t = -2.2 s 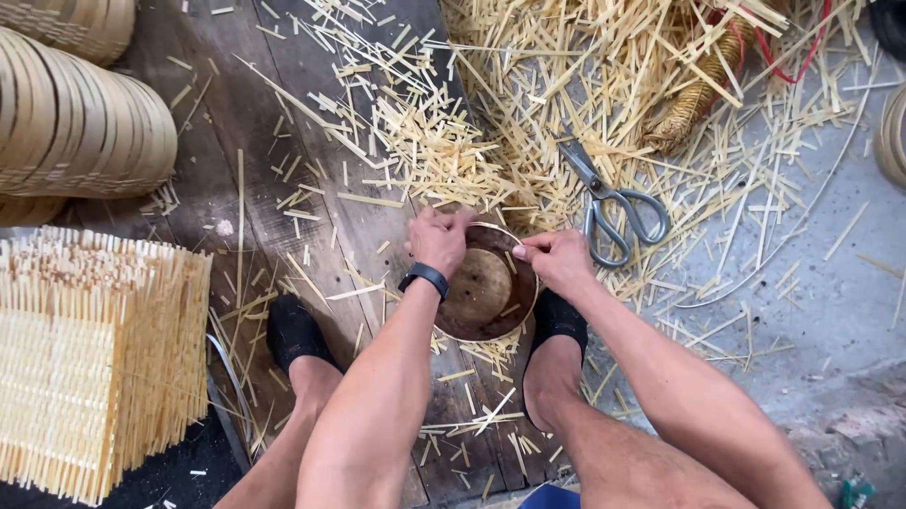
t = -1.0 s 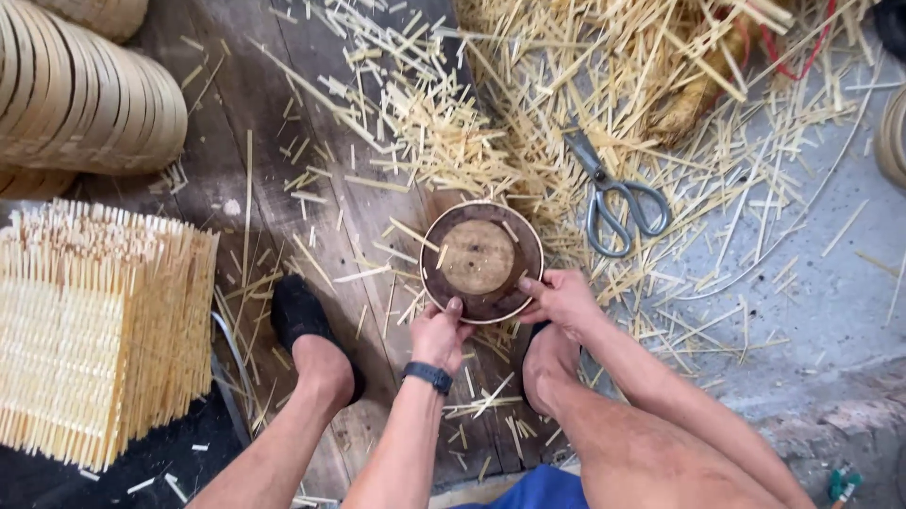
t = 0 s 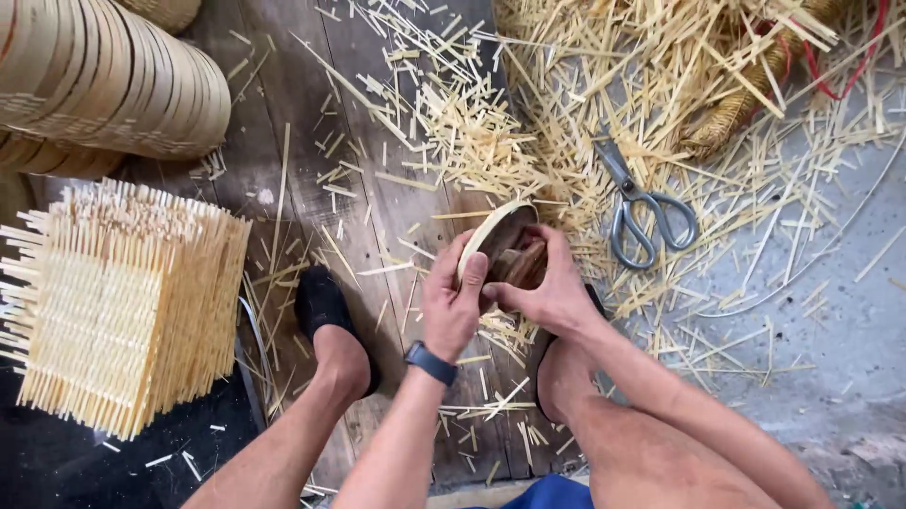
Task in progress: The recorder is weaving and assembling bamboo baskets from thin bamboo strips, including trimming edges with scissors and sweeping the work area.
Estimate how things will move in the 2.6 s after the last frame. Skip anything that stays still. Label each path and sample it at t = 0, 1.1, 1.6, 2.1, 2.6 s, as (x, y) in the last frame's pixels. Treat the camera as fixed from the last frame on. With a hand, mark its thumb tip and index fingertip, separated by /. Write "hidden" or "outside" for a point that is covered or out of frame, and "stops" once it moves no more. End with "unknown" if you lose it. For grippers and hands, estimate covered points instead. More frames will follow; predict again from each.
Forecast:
round dark wooden mold: (515, 257) (617, 249) (596, 249) (616, 254) (620, 256)
shallow woven bamboo basket: (490, 238) (445, 251) (436, 212) outside outside
left hand: (479, 257)/(475, 233) (395, 221)/(391, 227) (438, 281)/(444, 252) (298, 219)/(298, 183) (336, 218)/(329, 215)
right hand: (490, 297)/(533, 229) (651, 258)/(629, 234) (630, 257)/(609, 230) (653, 260)/(638, 238) (653, 260)/(643, 238)

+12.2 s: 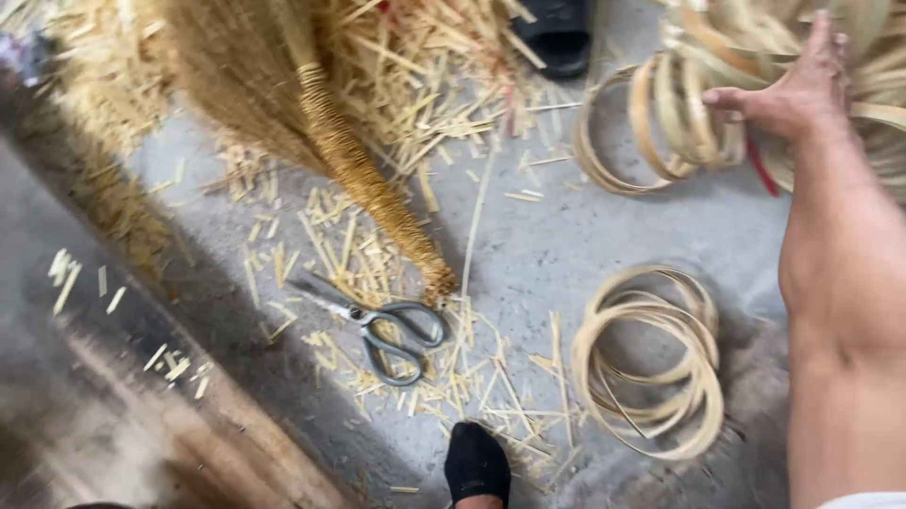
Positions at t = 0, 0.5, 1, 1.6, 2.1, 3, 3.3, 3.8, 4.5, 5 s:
bundle of large bamboo rings: (715, 92) (586, 119) (479, 269) (606, 229) stops
right hand: (709, 115)/(804, 42) (515, 219)/(541, 209) (494, 376)/(492, 340) outside/(342, 496) outside/(388, 489) (625, 465)/(611, 417) outside outside outside outside

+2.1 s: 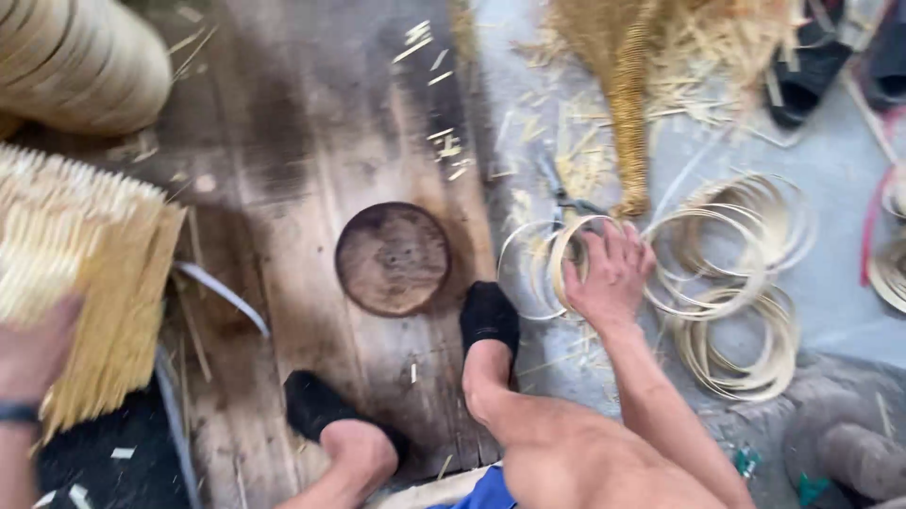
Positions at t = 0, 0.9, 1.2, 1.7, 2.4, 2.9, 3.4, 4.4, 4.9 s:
bunch of small bamboo rings: (566, 266) (638, 301) stops
woven bamboo mat: (35, 262) outside outside outside (81, 213) (389, 269) (387, 266) (381, 260) (374, 255)
left hand: (87, 293)/(82, 295) (42, 347)/(32, 354) outside (126, 399)/(60, 377) (91, 377)/(92, 344) (334, 293)/(309, 289) (361, 309)/(330, 321) (395, 327)/(395, 324) (415, 339)/(400, 334)
right hand: (570, 264)/(584, 238) (648, 353)/(655, 323) (609, 297)/(619, 278) (492, 315)/(492, 302) (494, 240)/(474, 245) (433, 257)/(437, 239) (435, 253)/(442, 237) (694, 291)/(704, 279) (692, 288)/(709, 289)

